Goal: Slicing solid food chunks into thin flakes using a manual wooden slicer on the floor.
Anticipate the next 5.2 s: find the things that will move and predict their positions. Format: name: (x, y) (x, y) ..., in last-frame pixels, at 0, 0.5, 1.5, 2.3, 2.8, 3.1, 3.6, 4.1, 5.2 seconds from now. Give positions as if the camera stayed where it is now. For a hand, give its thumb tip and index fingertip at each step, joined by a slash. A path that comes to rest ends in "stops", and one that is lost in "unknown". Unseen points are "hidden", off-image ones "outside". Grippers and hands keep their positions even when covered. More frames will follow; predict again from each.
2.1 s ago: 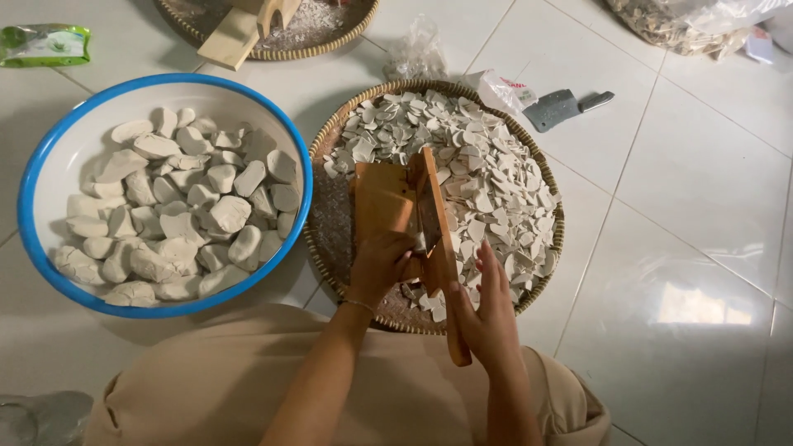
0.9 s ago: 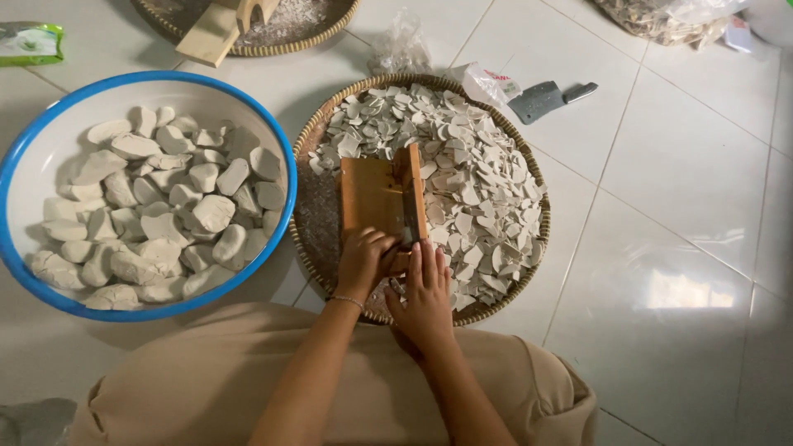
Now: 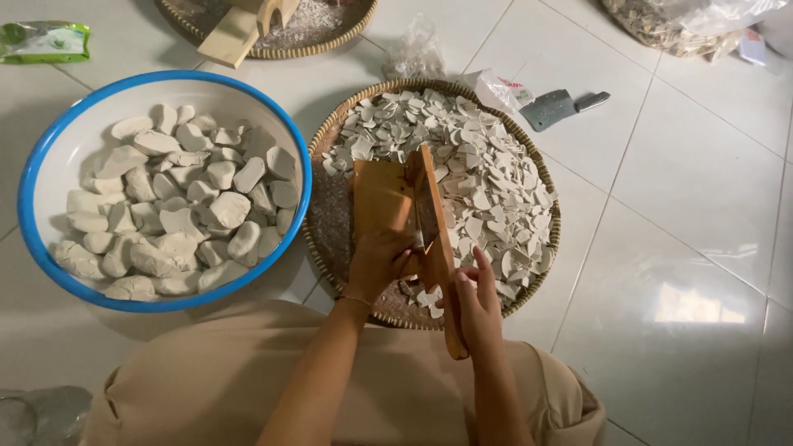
left hand: (413, 249)/(420, 241) (415, 250)/(419, 240) (410, 251)/(405, 252) (412, 247)/(419, 234) (409, 245)/(411, 235) (416, 250)/(411, 239) (410, 251)/(407, 244) (404, 251)/(397, 259) (414, 250)/(416, 245)
right hand: (462, 276)/(475, 248) (415, 293)/(451, 243) (414, 296)/(435, 254) (478, 281)/(492, 251) (433, 289)/(449, 250) (421, 298)/(452, 251) (412, 305)/(439, 259) (428, 300)/(440, 258) (440, 291)/(448, 252)

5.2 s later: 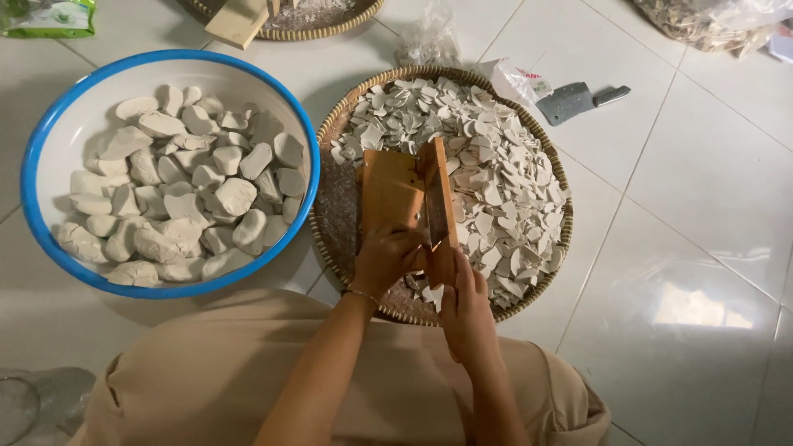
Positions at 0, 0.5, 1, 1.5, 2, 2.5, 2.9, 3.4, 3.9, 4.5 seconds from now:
small pale food chunk: hidden (424, 236) (423, 237) (424, 236) (423, 235) (423, 234) (422, 235) (425, 239) (449, 213) hidden
left hand: (424, 245)/(426, 240) (419, 250)/(424, 245) (414, 249)/(408, 254) (420, 246)/(423, 247) (423, 248)/(424, 244) (416, 246)/(416, 231) (417, 244)/(416, 226) (427, 246)/(421, 231) (440, 227)/(445, 197) (311, 258)/(314, 230)
right hand: (451, 289)/(460, 249) (444, 295)/(453, 261) (439, 296)/(448, 268) (445, 292)/(452, 261) (452, 289)/(458, 255) (443, 295)/(452, 263) (436, 295)/(447, 270) stops

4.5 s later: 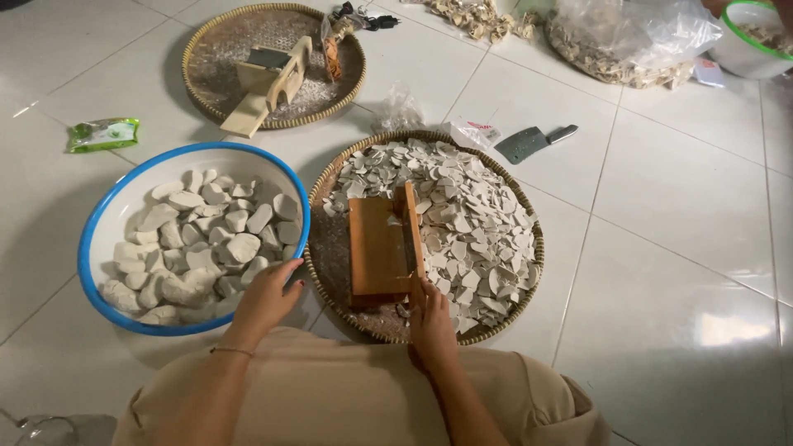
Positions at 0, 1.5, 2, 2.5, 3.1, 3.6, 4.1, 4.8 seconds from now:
thick pale food chunk: (235, 221) (235, 221) (235, 221) (231, 212) (184, 218) (92, 252) (95, 253) (383, 255)
left hand: (300, 282)/(303, 261) (307, 282)/(318, 267) (231, 225)/(218, 209) (223, 219)/(218, 202) (152, 224)/(173, 206) (63, 253)/(81, 249) (60, 251)/(74, 251) (391, 264)/(382, 246)
right hand: (420, 308)/(425, 287) (440, 245)/(453, 230) unknown

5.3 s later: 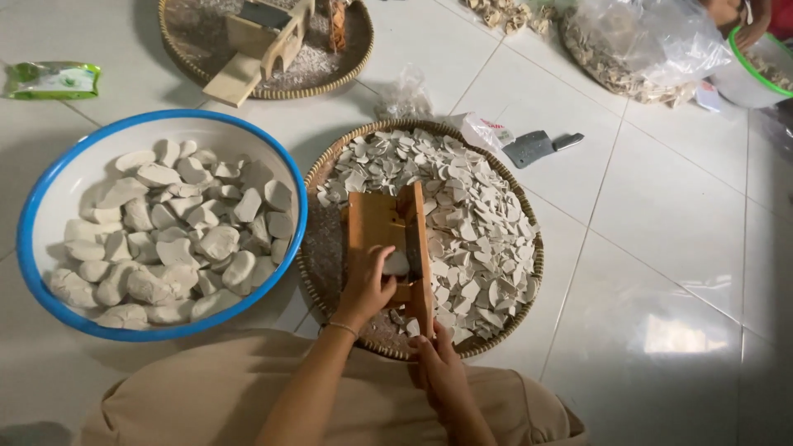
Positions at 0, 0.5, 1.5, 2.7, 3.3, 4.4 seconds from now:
right hand: (421, 336)/(424, 318) (436, 342)/(436, 316) (385, 330)/(436, 280) (437, 321)/(452, 290) (427, 334)/(439, 306) (436, 326)/(447, 294)

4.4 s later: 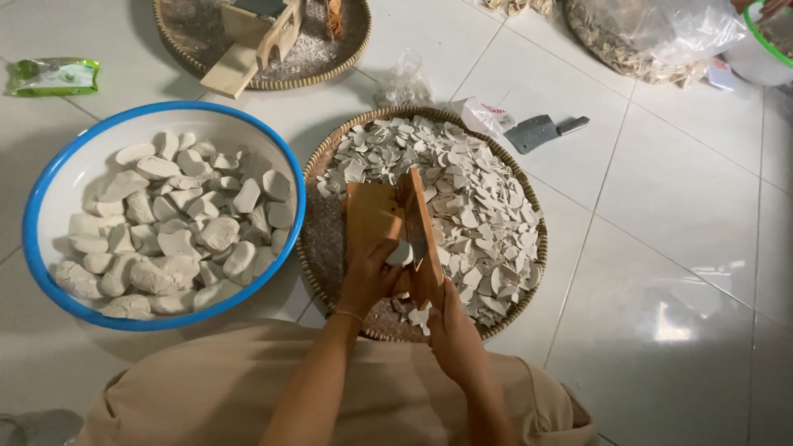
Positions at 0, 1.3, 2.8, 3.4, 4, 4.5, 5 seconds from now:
right hand: (435, 310)/(446, 279) (422, 323)/(432, 297) (403, 288)/(453, 241) (401, 303)/(444, 264) (434, 291)/(454, 275) (461, 286)/(464, 269) (468, 280)/(495, 245)

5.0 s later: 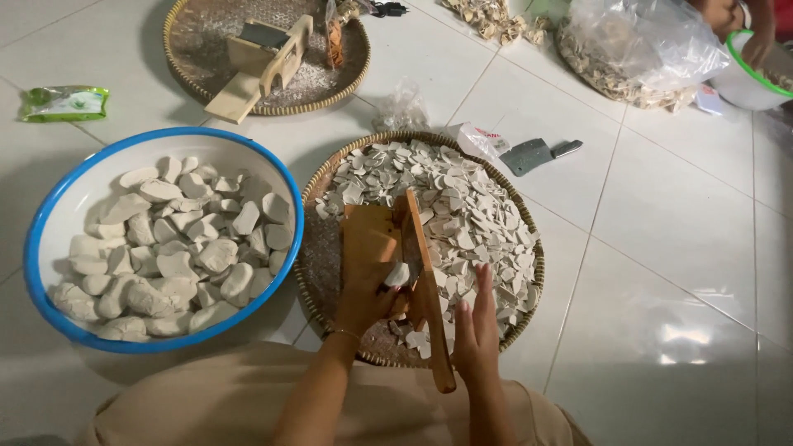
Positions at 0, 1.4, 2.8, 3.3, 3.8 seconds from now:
right hand: (462, 302)/(489, 267) (412, 317)/(439, 281) (418, 304)/(425, 262) (414, 314)/(429, 269) (412, 329)/(425, 281)

